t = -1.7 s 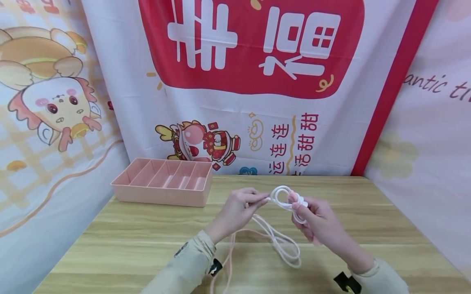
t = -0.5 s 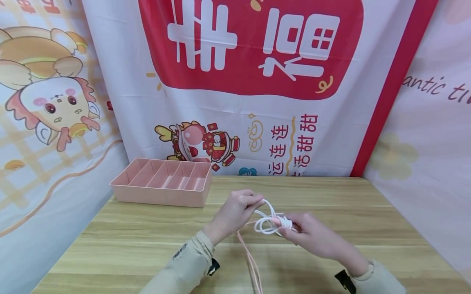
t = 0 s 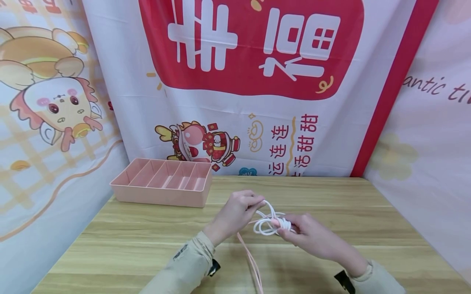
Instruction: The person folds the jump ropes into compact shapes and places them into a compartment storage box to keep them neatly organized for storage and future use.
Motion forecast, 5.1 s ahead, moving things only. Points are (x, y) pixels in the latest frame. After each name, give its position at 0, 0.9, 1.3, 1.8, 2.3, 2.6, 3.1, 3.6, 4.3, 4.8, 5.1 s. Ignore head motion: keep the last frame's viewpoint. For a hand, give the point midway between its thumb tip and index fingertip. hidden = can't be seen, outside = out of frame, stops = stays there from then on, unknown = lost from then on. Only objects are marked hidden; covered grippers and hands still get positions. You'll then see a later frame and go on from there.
white and pink jump rope: (277, 224) (283, 214) (284, 209) (284, 208) (287, 209) (289, 209) (292, 207) stops
left hand: (263, 203) (276, 211) (275, 209) (275, 212) (280, 214) (280, 215) (282, 216) (281, 219) (279, 219) (276, 217) (273, 217)
right hand: (274, 233) (279, 218) (275, 212) (275, 214) (277, 212) (280, 209) (282, 201) (284, 203) (281, 210) stops

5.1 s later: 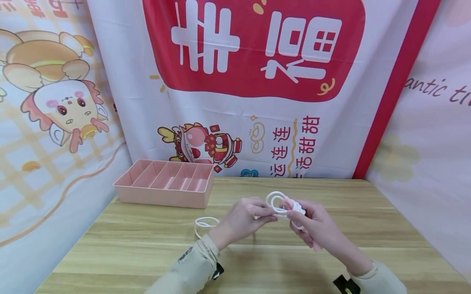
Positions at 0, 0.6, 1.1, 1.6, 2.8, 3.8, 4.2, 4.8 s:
white and pink jump rope: (293, 209) (292, 211) (293, 210) (288, 215) (283, 218) (291, 207) stops
left hand: (273, 216) (265, 218) (264, 213) (262, 211) (277, 217) (281, 214) stops

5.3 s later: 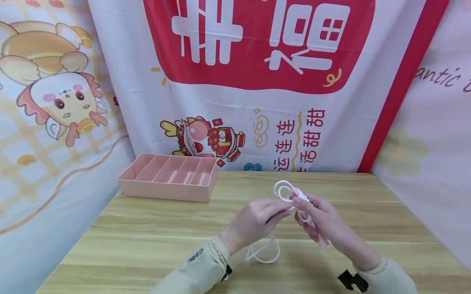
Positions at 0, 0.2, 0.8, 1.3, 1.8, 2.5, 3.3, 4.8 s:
white and pink jump rope: (300, 203) (299, 203) (301, 202) (300, 203) (303, 201) (301, 204) (304, 206) (283, 229)
left hand: (288, 210) (286, 209) (285, 210) (284, 212) (281, 210) (278, 209) (275, 206) (273, 214)
right hand: (289, 203) (288, 201) (289, 201) (291, 202) (294, 200) (297, 205) (299, 210) (271, 226)

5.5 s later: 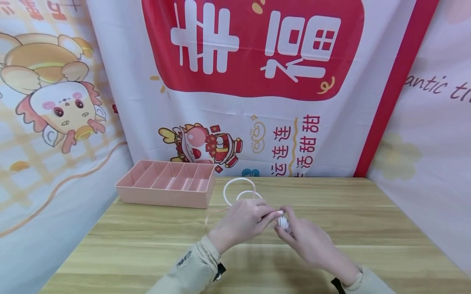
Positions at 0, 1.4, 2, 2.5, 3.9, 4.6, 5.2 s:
white and pink jump rope: (283, 221) (293, 207) (294, 208) (294, 208) (299, 206) stops
left hand: (274, 215) (280, 212) (283, 216) (285, 216) (282, 216) (283, 221) (280, 223)
right hand: (272, 219) (280, 207) (281, 211) (282, 209) (289, 203) stops

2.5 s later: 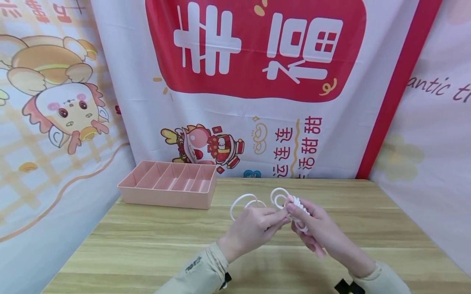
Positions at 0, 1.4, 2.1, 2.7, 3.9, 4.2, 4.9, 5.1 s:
white and pink jump rope: (297, 209) (302, 207) (303, 206) (302, 206) (297, 212) (293, 216) (290, 224) (286, 226)
left hand: (287, 217) (284, 217) (285, 222) (282, 225) (272, 214) (269, 210) (267, 211) (267, 214)
right hand: (284, 210) (291, 205) (294, 205) (293, 207) (288, 211) (283, 215) (276, 226) (274, 230)

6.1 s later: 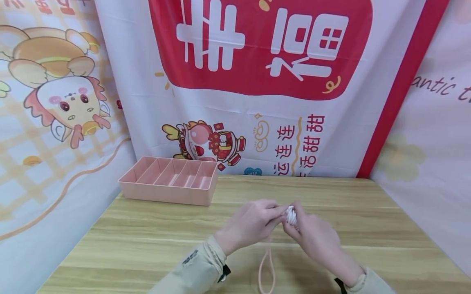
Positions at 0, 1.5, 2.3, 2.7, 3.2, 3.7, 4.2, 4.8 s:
white and pink jump rope: (290, 216) (299, 204) (303, 202) (305, 202) (305, 203) (307, 204) (308, 205) (307, 212)
right hand: (284, 216) (291, 203) (298, 203) (299, 202) (298, 204) (298, 205) (299, 203) (301, 213)

